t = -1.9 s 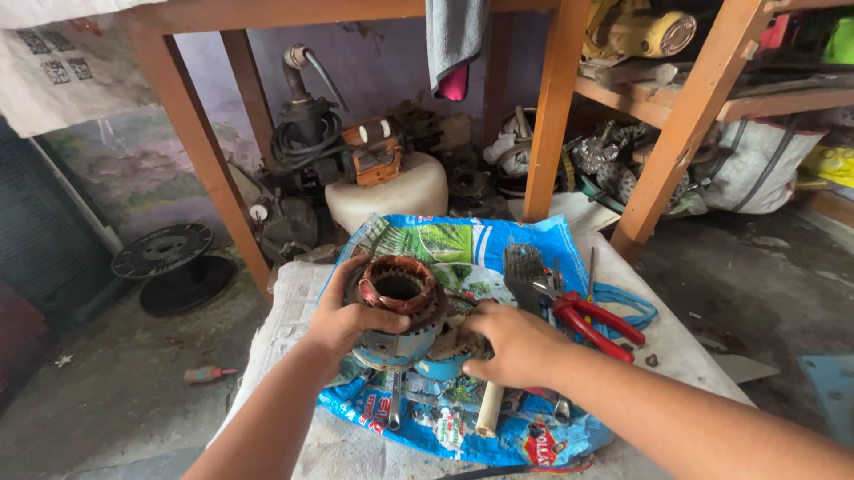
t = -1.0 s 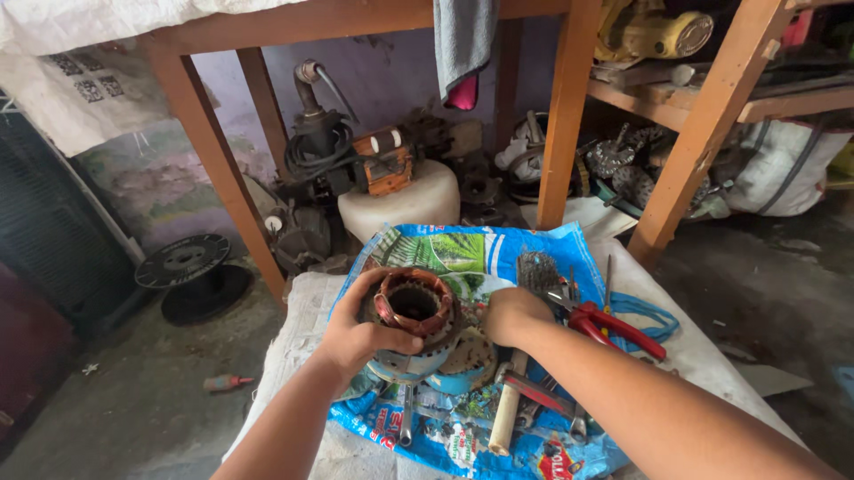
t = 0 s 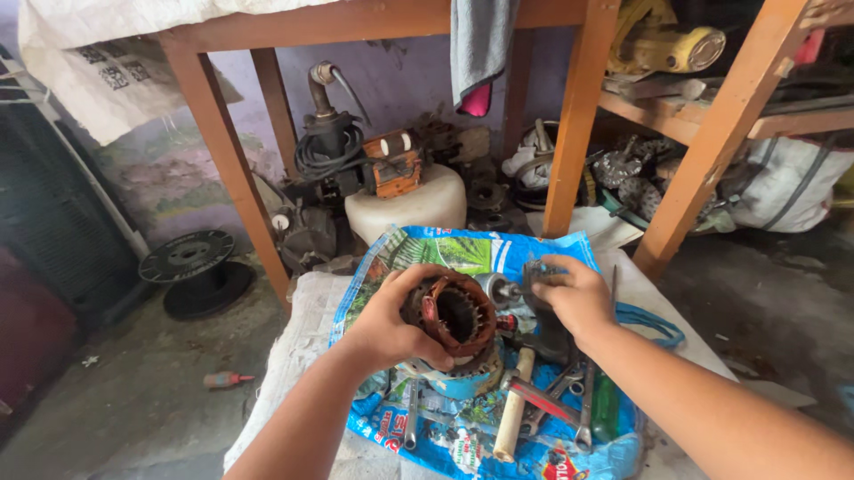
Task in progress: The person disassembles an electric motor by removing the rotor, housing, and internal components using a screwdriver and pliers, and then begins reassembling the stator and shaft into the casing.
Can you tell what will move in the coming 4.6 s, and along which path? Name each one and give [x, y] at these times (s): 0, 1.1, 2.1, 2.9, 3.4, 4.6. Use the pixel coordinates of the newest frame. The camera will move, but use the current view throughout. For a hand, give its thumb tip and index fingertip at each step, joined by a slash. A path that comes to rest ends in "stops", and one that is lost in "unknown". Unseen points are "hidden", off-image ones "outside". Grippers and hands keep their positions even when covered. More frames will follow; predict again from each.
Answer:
blue motor stator housing with copper windings: [443, 321] [439, 329] [453, 308] [476, 327] [476, 321] [463, 323]
metal rotor with shaft: [512, 292] [540, 274] [502, 283] [541, 314] [527, 329] [508, 328]
left hand: [442, 367]/[444, 276] [434, 373]/[442, 284] [475, 353]/[457, 273] [516, 369]/[497, 283] [500, 357]/[495, 289] [459, 384]/[469, 266]
right hand: [535, 283]/[543, 259] [586, 220]/[575, 220] [557, 239]/[545, 242] [589, 292]/[582, 291] [540, 330]/[557, 329] [523, 334]/[528, 329]

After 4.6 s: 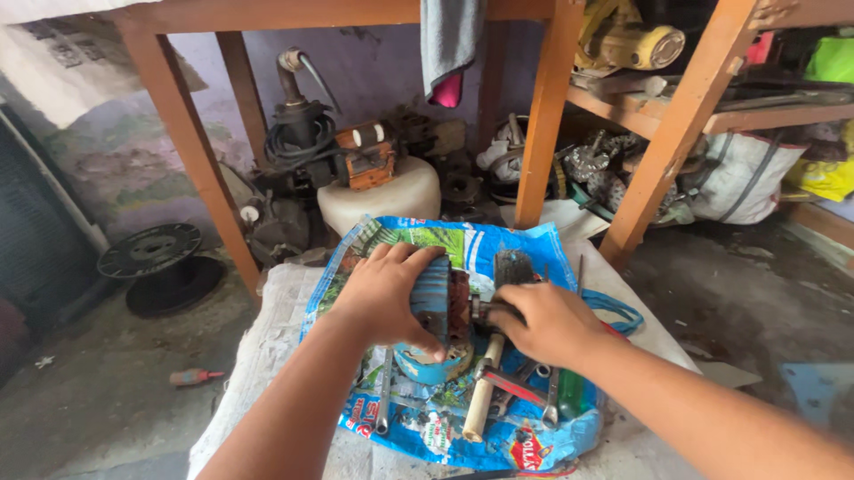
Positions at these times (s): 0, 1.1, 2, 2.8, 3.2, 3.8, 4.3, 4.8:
left hand: [431, 363]/[442, 248] [422, 364]/[443, 253] [423, 366]/[440, 252] [469, 328]/[377, 278] [462, 324]/[384, 283] [459, 328]/[380, 277] [454, 329]/[379, 264] [458, 329]/[380, 265]
right hand: [494, 315]/[500, 310] [493, 312]/[500, 314] [485, 318]/[493, 319] [489, 318]/[493, 314] [489, 320]/[494, 315] [486, 327]/[490, 317] [481, 328]/[491, 324] [486, 321]/[491, 316]

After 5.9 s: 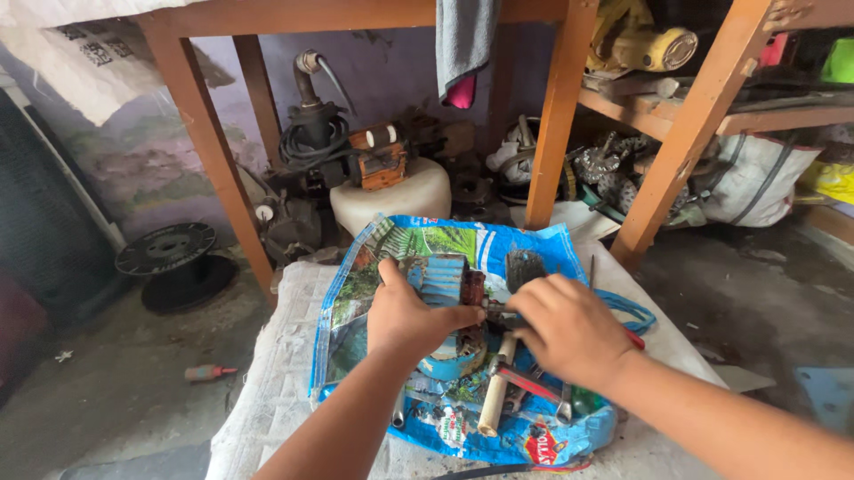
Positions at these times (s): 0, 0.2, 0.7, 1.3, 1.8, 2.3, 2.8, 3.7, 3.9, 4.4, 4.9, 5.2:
blue motor stator housing with copper windings: [442, 293] [442, 294] [443, 293] [437, 294] [405, 292] [393, 299] [406, 306] [425, 329] [418, 333] [420, 344] stops
metal rotor with shaft: [491, 311] [492, 307] [496, 310] [490, 318] [418, 261] [395, 256] [408, 260] [431, 286] [421, 292] [452, 259] stops
round chipped blue motor end cap: [452, 357] [452, 357] [452, 357] [452, 357] [452, 341] [443, 339] [518, 259] [553, 232] [524, 222] [435, 229] [402, 273] [401, 274]
left hand: [479, 317]/[402, 274] [478, 316]/[400, 274] [477, 316]/[403, 273] [463, 312]/[402, 268] [380, 268]/[357, 280] [354, 274]/[357, 295] [361, 273]/[365, 305] [378, 292]/[374, 313] [367, 293]/[370, 315] [368, 213]/[389, 219] [353, 255]/[368, 244] [351, 261]/[365, 252]
right hand: [519, 337]/[516, 318] [539, 323]/[541, 304] [536, 307]/[536, 300] [549, 299]/[539, 294] [477, 362]/[474, 308] [446, 388]/[456, 335] [503, 286]/[511, 271] [537, 260]/[546, 242] [507, 260]/[513, 236] [443, 293]/[438, 229] [422, 307]/[422, 224] [421, 300]/[435, 243]

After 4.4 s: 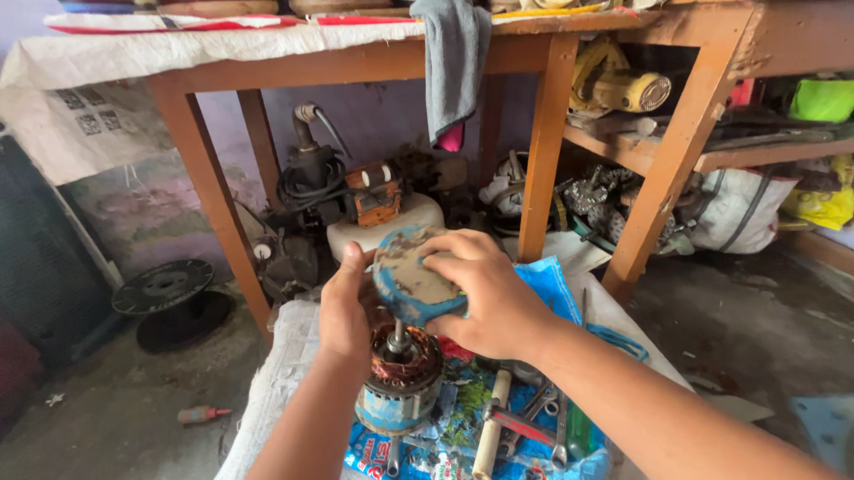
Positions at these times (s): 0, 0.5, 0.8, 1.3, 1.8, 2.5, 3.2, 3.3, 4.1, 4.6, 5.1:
round chipped blue motor end cap: [419, 273] [389, 315] [389, 314] [388, 337] [384, 341] [413, 337] [437, 329] [434, 328] [433, 324] [432, 331] [435, 337]
left hand: [358, 252]/[380, 255] [344, 292]/[359, 280] [342, 298]/[357, 287] [341, 304]/[348, 300] [354, 315]/[351, 317] [376, 321]/[385, 322] [411, 353]/[390, 309] [411, 355]/[389, 308] [420, 350]/[386, 302] [421, 351]/[388, 304] [414, 374]/[403, 314]
right hand: [432, 332]/[426, 267] [412, 345]/[412, 261] [412, 338]/[426, 278] [412, 355]/[426, 293] [416, 347]/[427, 314] [444, 315]/[424, 325] [456, 320]/[472, 291] [456, 329]/[468, 290] [468, 333]/[473, 260] [470, 342]/[470, 280] [470, 352]/[465, 293]

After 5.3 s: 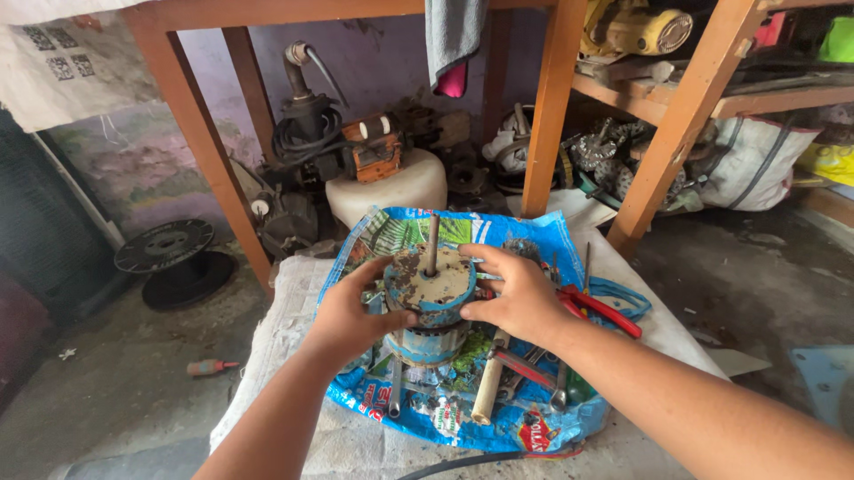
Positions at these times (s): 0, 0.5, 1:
left hand: [414, 325]/[391, 260] [435, 333]/[387, 248] [441, 293]/[411, 224]
right hand: [466, 313]/[462, 252] [471, 341]/[466, 289] [470, 346]/[472, 255]

